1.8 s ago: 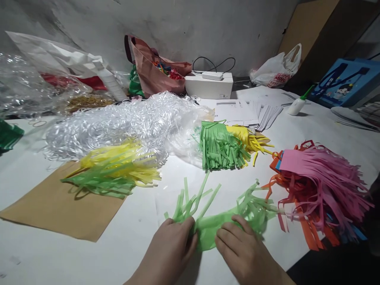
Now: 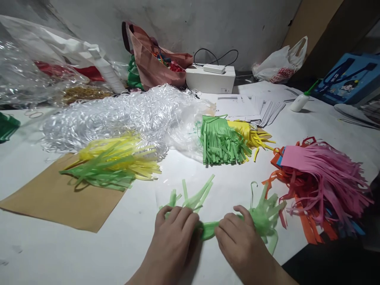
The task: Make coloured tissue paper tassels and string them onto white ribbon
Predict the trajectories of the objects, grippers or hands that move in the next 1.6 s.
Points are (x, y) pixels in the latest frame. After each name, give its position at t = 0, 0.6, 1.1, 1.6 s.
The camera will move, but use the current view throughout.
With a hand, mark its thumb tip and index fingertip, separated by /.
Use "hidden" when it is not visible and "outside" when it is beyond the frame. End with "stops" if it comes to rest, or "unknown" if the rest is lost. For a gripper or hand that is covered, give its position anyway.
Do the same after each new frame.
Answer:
green fringed tissue paper tassel: (209, 230) (214, 238) (212, 236) (210, 239)
left hand: (195, 227)/(199, 232) (193, 244)/(198, 250) (196, 240)/(205, 244) (197, 239)/(204, 246)
right hand: (225, 232)/(218, 240) (242, 236)/(232, 241) (231, 235)/(221, 236) (225, 237)/(221, 248)

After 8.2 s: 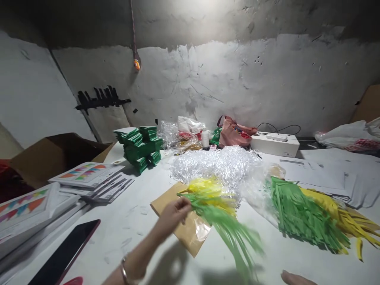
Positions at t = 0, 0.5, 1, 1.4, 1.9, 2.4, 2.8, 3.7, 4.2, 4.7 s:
green fringed tissue paper tassel: (223, 223) (195, 184) hidden hidden hidden hidden hidden hidden hidden hidden

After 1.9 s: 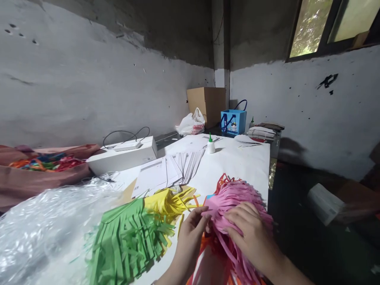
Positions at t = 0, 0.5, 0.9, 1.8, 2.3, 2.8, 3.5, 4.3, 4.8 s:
left hand: (210, 212)/(209, 210) (204, 215)/(206, 212) (207, 217)/(206, 213) (207, 217)/(206, 216) (207, 218)/(206, 217) (208, 219)/(206, 217) (208, 219)/(208, 218) (207, 219)/(208, 219) (207, 219)/(209, 221)
right hand: (224, 226)/(220, 223) (219, 216)/(217, 224) (219, 214)/(221, 220) (216, 213)/(216, 221) (217, 215)/(218, 222) (218, 214)/(214, 219) (212, 220)/(212, 218) (213, 217)/(216, 224) (215, 215)/(214, 219)

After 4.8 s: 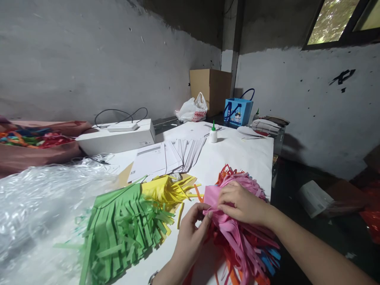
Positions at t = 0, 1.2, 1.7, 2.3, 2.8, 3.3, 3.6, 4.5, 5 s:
pink fringed tissue paper sheet: (226, 199) (224, 200) (222, 200) (230, 209) (224, 204) (239, 170) (269, 155) hidden hidden
left hand: (211, 211)/(211, 213) (213, 213)/(214, 213) (211, 212)/(210, 206) (208, 215)/(204, 196) (208, 210)/(214, 212) (189, 199)/(189, 205) (187, 192)/(189, 196) outside unknown
right hand: (219, 208)/(218, 212) (214, 206)/(218, 210) (212, 209)/(212, 213) (210, 206)/(208, 209) (210, 187)/(213, 183) (243, 153)/(245, 150) (283, 140)/(287, 137) unknown

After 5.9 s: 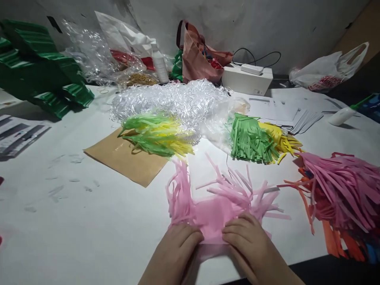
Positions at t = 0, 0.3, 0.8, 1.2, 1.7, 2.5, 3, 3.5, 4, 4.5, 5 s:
pink fringed tissue paper sheet: (213, 219) (215, 216) (211, 211) (209, 209) (213, 208) (215, 211) (215, 212) (216, 215) (212, 216) (213, 217) (218, 219)
left hand: (192, 246)/(205, 244) (198, 237)/(209, 240) (195, 207)/(192, 221) (196, 203)/(194, 215) (210, 222)/(210, 229) (196, 203)/(193, 215) (209, 215)/(209, 221) (197, 214)/(202, 221) (198, 210)/(204, 218) (206, 213)/(210, 218) (201, 216)/(208, 222)
right hand: (232, 241)/(222, 242) (235, 228)/(225, 234) (225, 199)/(224, 208) (227, 224)/(214, 219) (223, 226)/(217, 223) (237, 203)/(231, 206) (224, 219)/(217, 225) (241, 216)/(235, 221) (226, 217)/(218, 224) (222, 217)/(218, 229) (237, 221)/(229, 225)

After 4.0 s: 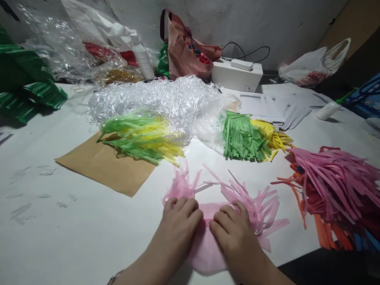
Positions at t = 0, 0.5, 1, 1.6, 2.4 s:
pink fringed tissue paper sheet: (207, 223) (207, 224) (212, 226) (214, 224) (218, 154)
left hand: (191, 217)/(198, 226) (200, 221)/(204, 226) (194, 224)/(202, 230) (209, 222)/(206, 231) (197, 235)/(215, 218)
right hand: (221, 224)/(213, 231) (217, 224)/(213, 237) (232, 227)/(224, 231) (225, 228)/(216, 233) (223, 150)/(222, 153)

